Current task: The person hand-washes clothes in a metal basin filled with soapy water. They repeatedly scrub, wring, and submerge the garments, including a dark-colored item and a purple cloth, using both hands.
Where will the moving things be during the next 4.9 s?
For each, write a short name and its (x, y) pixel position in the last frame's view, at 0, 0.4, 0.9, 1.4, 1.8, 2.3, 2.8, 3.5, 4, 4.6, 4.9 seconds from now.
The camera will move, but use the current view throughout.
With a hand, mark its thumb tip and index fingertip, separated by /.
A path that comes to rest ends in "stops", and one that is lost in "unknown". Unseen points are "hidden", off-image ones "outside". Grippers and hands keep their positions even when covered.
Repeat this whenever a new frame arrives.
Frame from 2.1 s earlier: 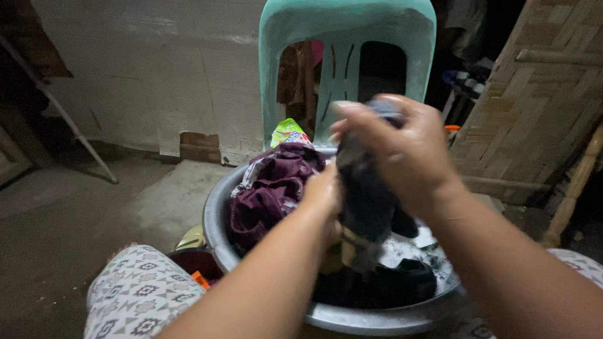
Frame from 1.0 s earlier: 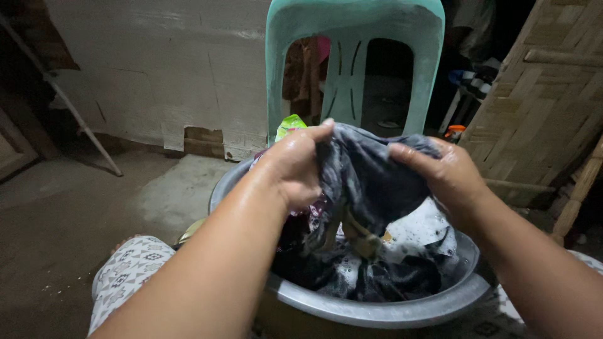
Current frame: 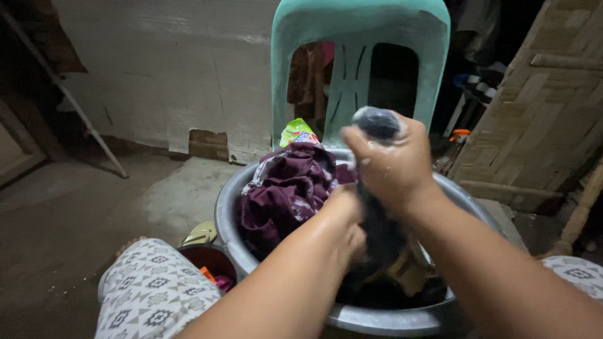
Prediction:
dark underwear with yellow waistband: (384, 217) (370, 209) (357, 188) (383, 210) (357, 217) (368, 189) (383, 226) (381, 204) (379, 192) (381, 228) (398, 248)
left hand: (389, 172)/(412, 188) (355, 126)/(386, 159) (322, 131)/(333, 147) (367, 178)/(369, 201) (386, 164)/(362, 145) (330, 126)/(342, 149) (385, 191)/(369, 188) (383, 142)/(380, 162) (326, 132)/(325, 152) (341, 162)/(341, 177) (373, 243)/(368, 223)
right hand: (345, 129)/(353, 144) (389, 170)/(404, 152) (419, 156)/(409, 169) (374, 143)/(388, 160) (374, 214)/(362, 210) (392, 173)/(399, 192) (341, 125)/(364, 151) (406, 161)/(406, 167) (390, 176)/(388, 145) (405, 148)/(408, 174) (388, 222)/(390, 219)

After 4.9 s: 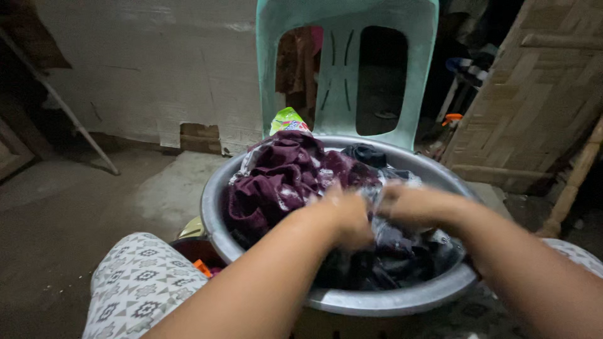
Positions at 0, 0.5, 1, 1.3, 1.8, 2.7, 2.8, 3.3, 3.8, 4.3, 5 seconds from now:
dark underwear with yellow waistband: (388, 234) (395, 234) (365, 211) (351, 205) (354, 219) (344, 197) (350, 189) (366, 213) (378, 228) (381, 205) (361, 194)
left hand: (363, 230)/(358, 210) (376, 237)/(363, 228) (355, 163)/(358, 173) (320, 159)/(319, 172) (356, 167)/(374, 172) (303, 142)/(296, 152) (305, 148)/(314, 161) (372, 170)/(391, 184) (367, 228)/(352, 217) (363, 212)/(356, 182) (308, 133)/(335, 139)
right hand: (378, 208)/(380, 205) (383, 194)/(382, 200) (370, 176)/(370, 176) (370, 200)/(374, 208) (330, 141)/(344, 162) (357, 182)/(365, 191) (368, 155)/(368, 162) (339, 127)/(351, 143) (378, 229)/(382, 219) (389, 161)/(379, 168) (398, 151)/(378, 170)

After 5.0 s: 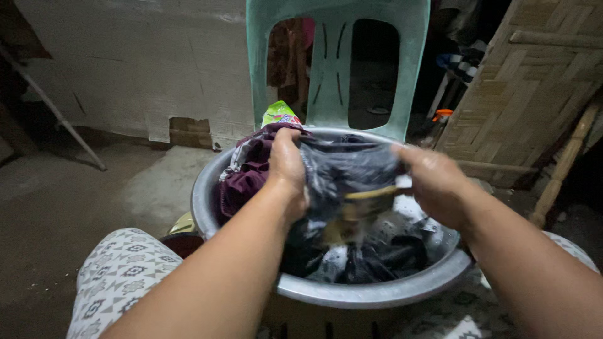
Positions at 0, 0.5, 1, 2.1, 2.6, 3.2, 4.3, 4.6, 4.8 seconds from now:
dark underwear with yellow waistband: (351, 186) (359, 199) (368, 205) (370, 220) (369, 218) (354, 181) (366, 209) (377, 189) (374, 191)
left hand: (298, 125)/(325, 132) (363, 153)/(368, 159) (347, 140)/(349, 156) (357, 193)/(349, 191) (342, 211)/(337, 195) (303, 145)/(312, 164) (342, 214)/(331, 184) (347, 208)/(345, 181) (347, 176)/(344, 168)
right hand: (387, 143)/(368, 163) (345, 102)/(352, 120) (376, 201)/(367, 200) (362, 205)/(366, 208) (384, 141)/(377, 144) (361, 165)/(356, 164) (376, 213)/(374, 193) (383, 172)/(360, 138) (392, 182)/(372, 146)

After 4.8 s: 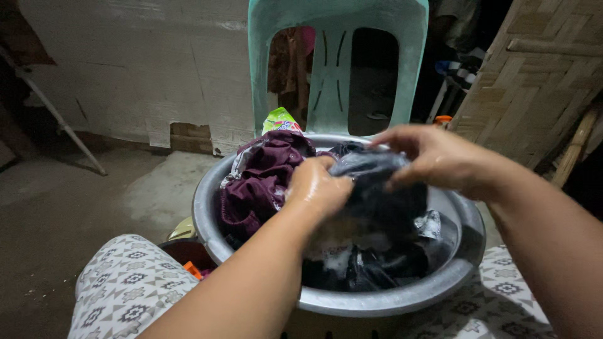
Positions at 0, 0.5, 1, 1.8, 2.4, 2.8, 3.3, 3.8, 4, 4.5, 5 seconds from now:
dark underwear with yellow waistband: (375, 198) (372, 193) (376, 215) (380, 194) (378, 210) (382, 223) (382, 227) (372, 199) (354, 195) (372, 212) (389, 199)
left hand: (348, 183)/(345, 175) (322, 154)/(325, 174) (364, 157)/(365, 180) (346, 129)/(351, 162) (354, 163)/(362, 185) (376, 190)/(367, 187) (363, 223)/(346, 193) (344, 151)/(348, 164) (312, 139)/(323, 143) (378, 154)/(390, 166) (387, 187)/(367, 175)
right hand: (393, 189)/(372, 153) (398, 114)/(393, 119) (376, 158)/(381, 153) (394, 153)/(387, 162) (361, 126)/(369, 140) (369, 205)/(376, 200) (371, 200)/(374, 210) (394, 152)/(388, 168) (372, 195)/(378, 204) (334, 103)/(347, 126) (402, 123)/(379, 162)

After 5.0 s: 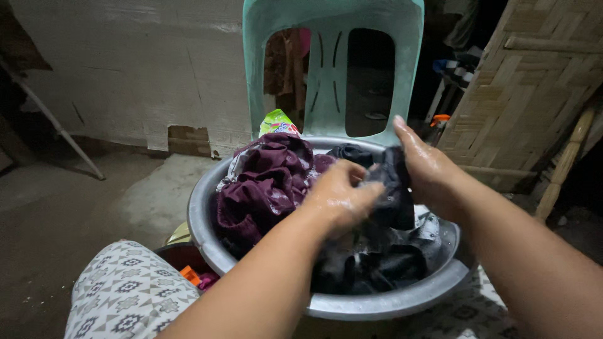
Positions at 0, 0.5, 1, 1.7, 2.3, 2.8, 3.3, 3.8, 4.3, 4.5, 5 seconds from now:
dark underwear with yellow waistband: (386, 200) (359, 196) (365, 194) (379, 194) (347, 202) (358, 220) (378, 212) (362, 195) (369, 208) (365, 243) (377, 229)
left hand: (383, 187)/(364, 176) (359, 137)/(364, 155) (324, 146)/(332, 166) (374, 176)/(356, 155) (303, 131)/(315, 159) (348, 155)/(365, 161) (382, 189)/(366, 206) (317, 145)/(326, 163) (352, 153)/(360, 177) (350, 152)/(347, 159) (358, 226)/(340, 223)
right hand: (398, 123)/(376, 162) (359, 218)/(352, 196) (355, 124)/(355, 134) (379, 128)/(374, 152) (365, 209)/(366, 204) (312, 124)/(329, 150) (387, 138)/(382, 152) (376, 147)/(373, 157) (380, 150)/(386, 154) (379, 203)/(372, 170) (374, 200)/(359, 186)

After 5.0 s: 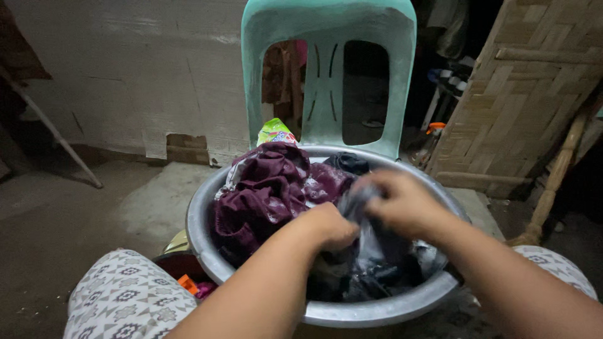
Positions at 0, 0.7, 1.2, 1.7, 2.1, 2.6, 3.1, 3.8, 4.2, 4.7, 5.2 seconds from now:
dark underwear with yellow waistband: (372, 235) (367, 207) (370, 216) (390, 199) (378, 202) (379, 218) (369, 239) (379, 206) (371, 206) (379, 221) (347, 199)
left hand: (354, 232)/(336, 230) (360, 175)/(352, 169) (349, 175)/(342, 189) (369, 160)/(358, 188) (327, 156)/(334, 177) (362, 187)/(368, 198) (368, 258)/(355, 248) (360, 158)/(339, 170) (338, 164)/(333, 190) (373, 174)/(370, 178) (307, 128)/(333, 145)
right hand: (369, 206)/(354, 193) (336, 131)/(352, 147) (361, 189)/(358, 166) (394, 160)/(381, 163) (396, 149)/(387, 165) (363, 145)/(371, 161) (369, 234)/(364, 236) (388, 165)/(385, 174) (357, 153)/(358, 161) (366, 143)/(372, 167) (371, 221)/(374, 223)

